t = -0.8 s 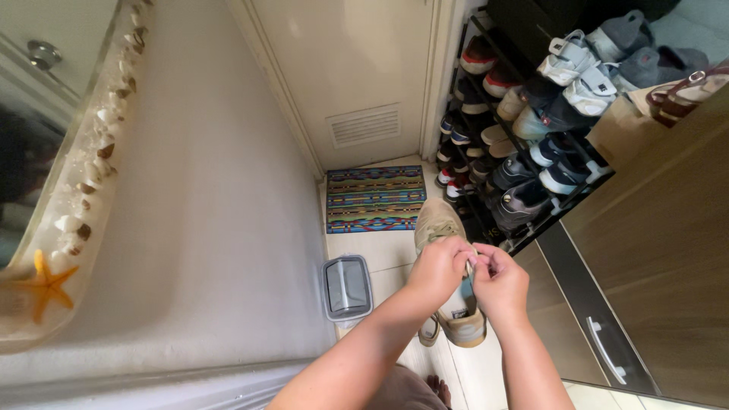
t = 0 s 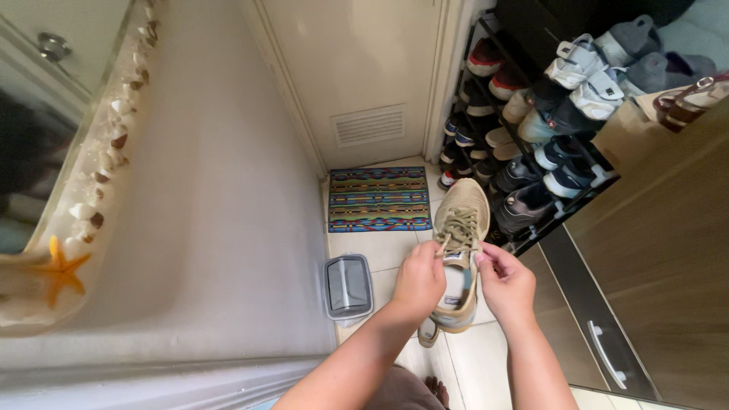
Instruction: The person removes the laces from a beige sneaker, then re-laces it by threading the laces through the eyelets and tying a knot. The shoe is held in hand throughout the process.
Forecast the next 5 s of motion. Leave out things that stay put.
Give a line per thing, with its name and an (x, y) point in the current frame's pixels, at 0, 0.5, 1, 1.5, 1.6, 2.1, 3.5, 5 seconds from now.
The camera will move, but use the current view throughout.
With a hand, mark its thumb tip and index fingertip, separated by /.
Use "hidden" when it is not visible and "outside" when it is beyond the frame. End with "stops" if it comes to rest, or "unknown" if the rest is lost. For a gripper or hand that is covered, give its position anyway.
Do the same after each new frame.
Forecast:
beige sneaker: (459, 253) (460, 240) (438, 237) (459, 243) (456, 244) (455, 258) (453, 287) (454, 289)
beige shoelace: (460, 231) (468, 225) (500, 249) (470, 225) (466, 228) (467, 234) (467, 257) (474, 264)
left hand: (438, 258)/(438, 249) (435, 244)/(431, 228) (421, 236)/(412, 219) (443, 254)/(445, 248) (443, 256)/(444, 253) (434, 236)/(445, 238) (449, 278)/(454, 263) (459, 278)/(475, 264)
right hand: (481, 257)/(480, 246) (510, 252)/(508, 245) (671, 271)/(677, 271) (475, 248)/(471, 262) (472, 255)/(475, 256) (481, 264)/(487, 240) (474, 272)/(471, 252) (488, 257)/(482, 252)

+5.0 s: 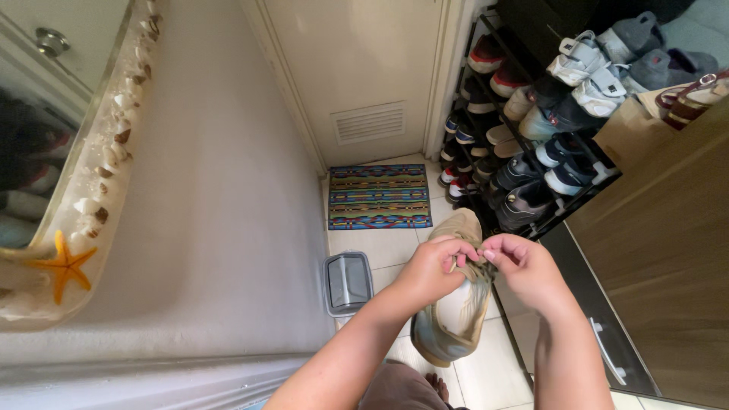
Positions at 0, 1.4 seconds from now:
beige sneaker: (454, 285) (444, 262)
beige shoelace: (474, 260) (451, 239)
left hand: (459, 274)/(475, 259) (446, 262)/(430, 258)
right hand: (488, 253)/(482, 248) (462, 279)/(464, 283)

